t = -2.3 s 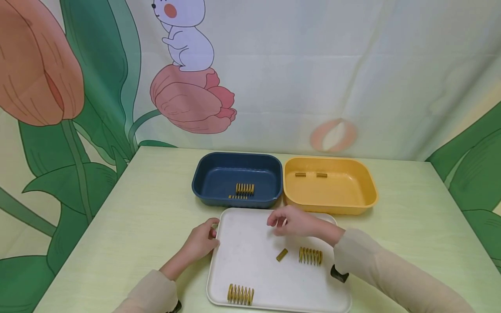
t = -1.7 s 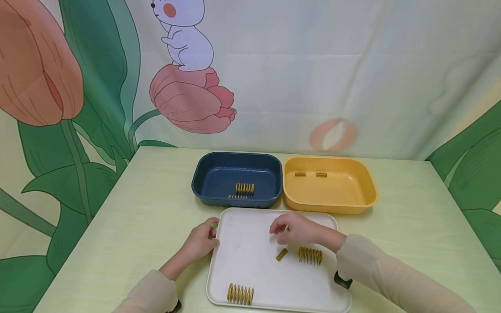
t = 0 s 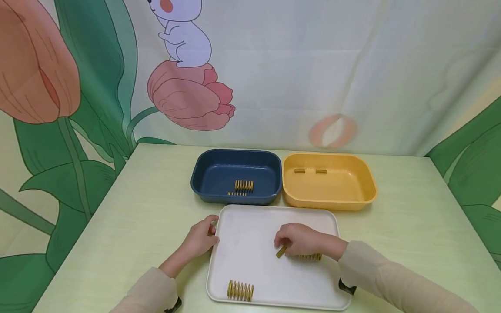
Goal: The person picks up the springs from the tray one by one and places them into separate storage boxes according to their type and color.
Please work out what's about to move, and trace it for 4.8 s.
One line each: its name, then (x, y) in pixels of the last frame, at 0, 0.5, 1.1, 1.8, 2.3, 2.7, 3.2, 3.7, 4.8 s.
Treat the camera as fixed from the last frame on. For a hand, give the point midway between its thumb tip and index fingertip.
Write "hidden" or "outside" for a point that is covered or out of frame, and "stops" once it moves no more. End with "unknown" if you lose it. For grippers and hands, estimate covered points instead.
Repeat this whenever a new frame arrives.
small gold spring: (282, 251) (282, 251) (280, 249) (278, 237) (278, 229) (279, 225) (280, 217) (285, 207) (296, 189)
right hand: (274, 240) (274, 239) (272, 237) (272, 228) (272, 222) (272, 218) (273, 210) (277, 201) (287, 187)

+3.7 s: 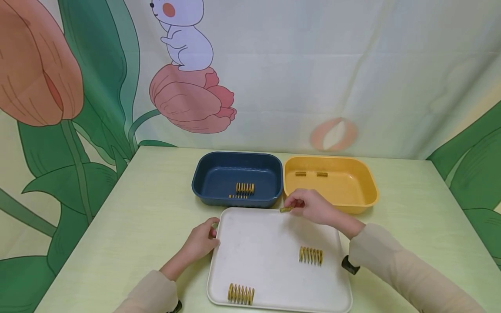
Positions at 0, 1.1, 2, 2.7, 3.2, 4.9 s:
small gold spring: (286, 210) (297, 192) (299, 187) stops
right hand: (278, 204) (288, 190) (290, 185) stops

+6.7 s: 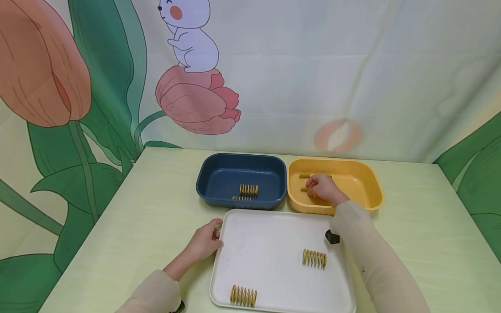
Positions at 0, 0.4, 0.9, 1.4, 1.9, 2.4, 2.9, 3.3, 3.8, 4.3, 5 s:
right hand: (295, 187) (298, 184) (301, 184) (301, 185) (299, 190) (299, 196) (299, 201) (299, 203) (300, 211) (300, 221) (302, 233)

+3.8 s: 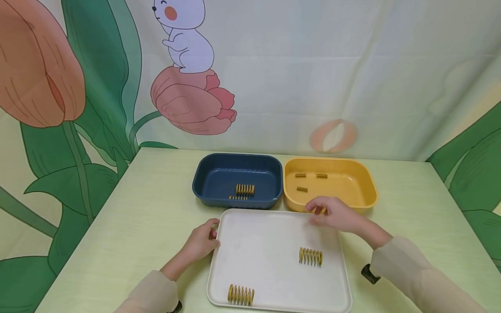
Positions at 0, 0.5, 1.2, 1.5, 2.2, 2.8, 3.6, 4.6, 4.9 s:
large gold spring: (311, 256) (311, 256) (311, 256) (311, 256) (311, 256) (311, 256) (311, 254) (309, 245) (308, 240)
right hand: (295, 210) (296, 220) (298, 232) (299, 237) (299, 243) (300, 246) (301, 244) (301, 236) (300, 233)

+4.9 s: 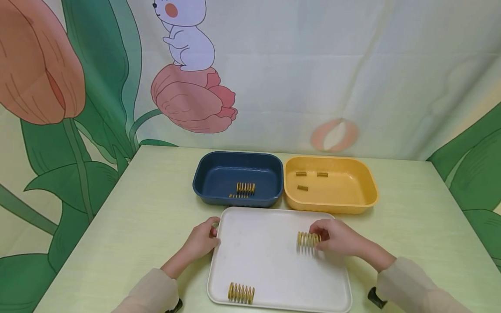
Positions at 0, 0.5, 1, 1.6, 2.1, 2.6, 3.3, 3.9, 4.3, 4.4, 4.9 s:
large gold spring: (308, 239) (308, 233) (307, 225) (306, 218) (303, 214) (300, 206) (292, 198) (285, 191) (280, 190) (278, 189) (273, 187)
right hand: (300, 231) (299, 226) (298, 220) (297, 213) (294, 209) (291, 203) (283, 195) (277, 189) (273, 187) (271, 186) (266, 185)

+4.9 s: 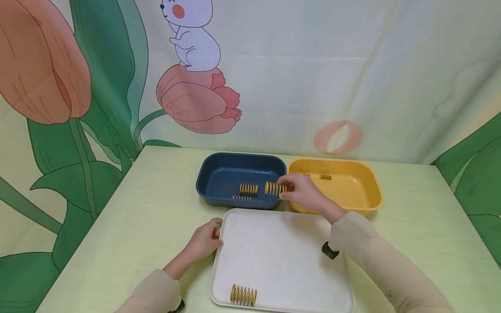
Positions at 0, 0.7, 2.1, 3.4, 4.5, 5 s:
large gold spring: (276, 189) (271, 187) (257, 187) (252, 191) stops
right hand: (269, 186) (264, 184) (252, 184) (248, 187) stops

